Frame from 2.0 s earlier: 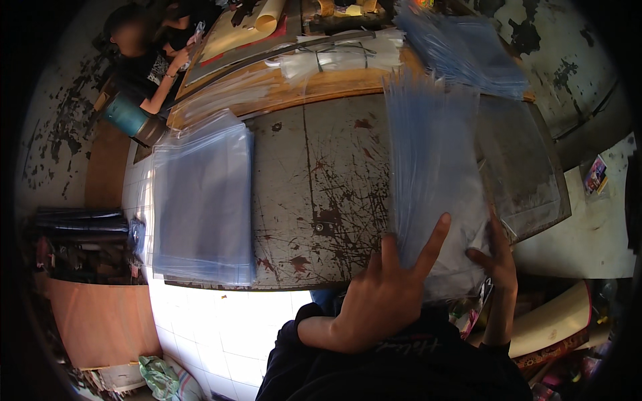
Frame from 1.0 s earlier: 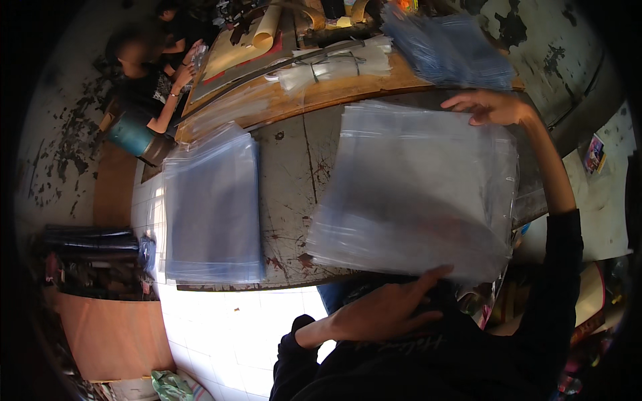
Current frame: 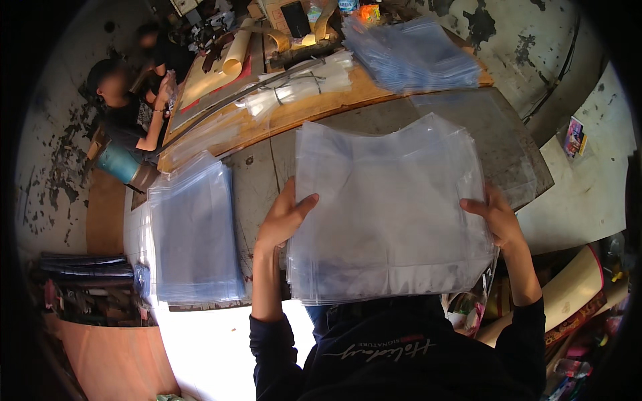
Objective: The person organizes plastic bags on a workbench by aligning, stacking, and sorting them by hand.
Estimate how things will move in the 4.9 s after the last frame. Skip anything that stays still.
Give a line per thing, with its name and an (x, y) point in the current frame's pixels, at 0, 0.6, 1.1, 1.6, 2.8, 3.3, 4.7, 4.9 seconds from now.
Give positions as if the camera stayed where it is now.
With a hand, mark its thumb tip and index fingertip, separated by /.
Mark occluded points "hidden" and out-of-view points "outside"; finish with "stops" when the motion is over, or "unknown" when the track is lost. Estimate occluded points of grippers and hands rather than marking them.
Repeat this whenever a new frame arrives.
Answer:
stack of clear plastic bags: (389, 213) (320, 104) (323, 91) (359, 157) (355, 178) (311, 107) (355, 192) (352, 187)
left hand: (316, 192)/(310, 178) (227, 130)/(213, 119) (235, 110)/(229, 106) (263, 187)/(263, 172) (280, 196)/(262, 175) (230, 154)/(210, 141) (251, 231)/(260, 212) (249, 249)/(263, 222)
right hand: (462, 202)/(461, 179) (407, 106)/(411, 86) (404, 70)/(404, 54) (435, 103)/(431, 85) (427, 145)/(426, 124) (404, 110)/(408, 78) (444, 172)/(432, 162) (450, 176)/(436, 161)

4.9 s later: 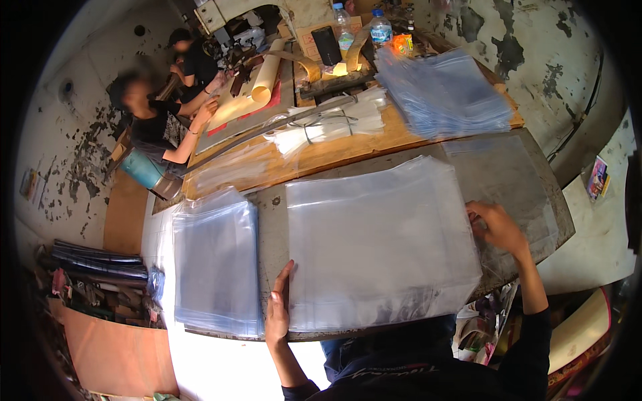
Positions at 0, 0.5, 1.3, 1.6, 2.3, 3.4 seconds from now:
black-handled scissors: hidden (495, 223) (422, 228) stops
left hand: (272, 293)/(287, 263) (303, 295)/(299, 268) (303, 288)/(299, 263) (366, 290)/(358, 257) (337, 326)/(316, 255) (402, 290)/(385, 253)
right hand: (475, 230)/(463, 215) (515, 222)/(510, 211) (443, 240)/(463, 211) (398, 271)/(424, 229) (399, 301)/(433, 234) (407, 257)/(421, 223)

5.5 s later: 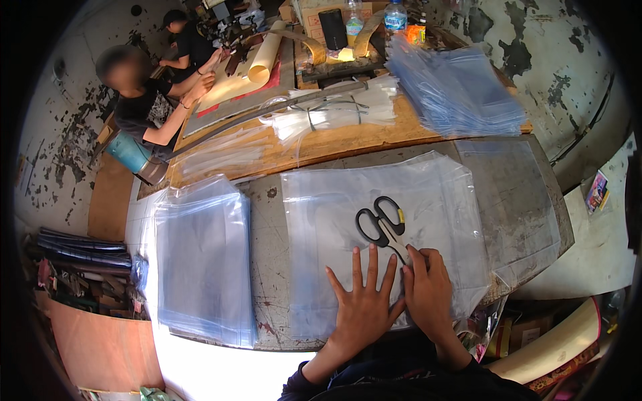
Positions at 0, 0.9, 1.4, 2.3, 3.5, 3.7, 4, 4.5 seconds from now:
black-handled scissors: (393, 242) (392, 241) (392, 241) (411, 246) (446, 228) (503, 208) (509, 214) (509, 213)

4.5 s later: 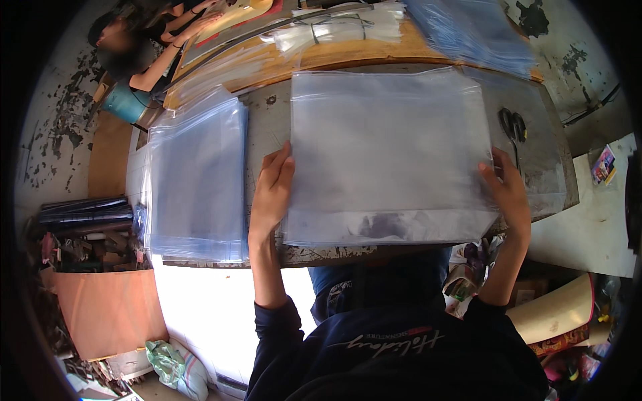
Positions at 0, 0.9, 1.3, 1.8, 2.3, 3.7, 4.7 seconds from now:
stack of clear plastic bags: (389, 155) (389, 165) (387, 168) (390, 167) (385, 176) (390, 176) (389, 192)
left hand: (289, 159)/(288, 145) (304, 163)/(291, 149) (296, 171)/(281, 152) (296, 174)/(273, 144) (288, 218)/(271, 185) (289, 203)/(277, 179) (296, 172)/(267, 144)
right hand: (481, 164)/(490, 149) (476, 175)/(489, 141) (472, 180)/(486, 144) (472, 182)/(486, 146) (479, 42)/(477, 28) (469, 12)/(480, 32) (432, 108)/(435, 78)

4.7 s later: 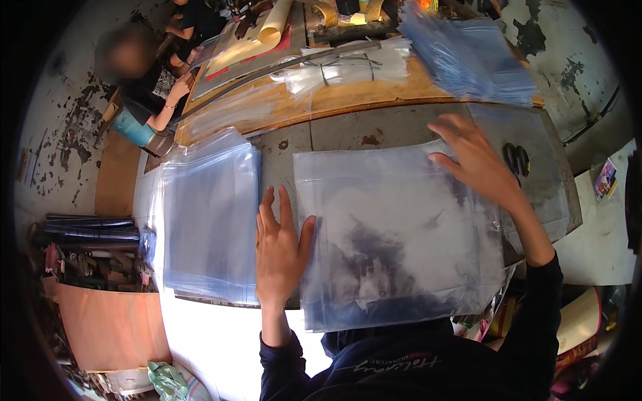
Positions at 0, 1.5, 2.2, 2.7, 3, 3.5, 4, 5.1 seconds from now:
left hand: (309, 218)/(280, 190) (338, 193)/(340, 184) (338, 189)/(350, 165) (327, 191)/(334, 184) (328, 192)/(339, 176) (333, 213)/(353, 185) (332, 227)/(368, 194) (330, 228)/(371, 192)
right hand: (437, 153)/(440, 122) (495, 61)/(488, 40) (483, 70)/(479, 49) (448, 192)/(443, 151) (451, 186)/(453, 186) (456, 192)/(453, 185) (455, 198)/(447, 185) (448, 210)/(446, 192)

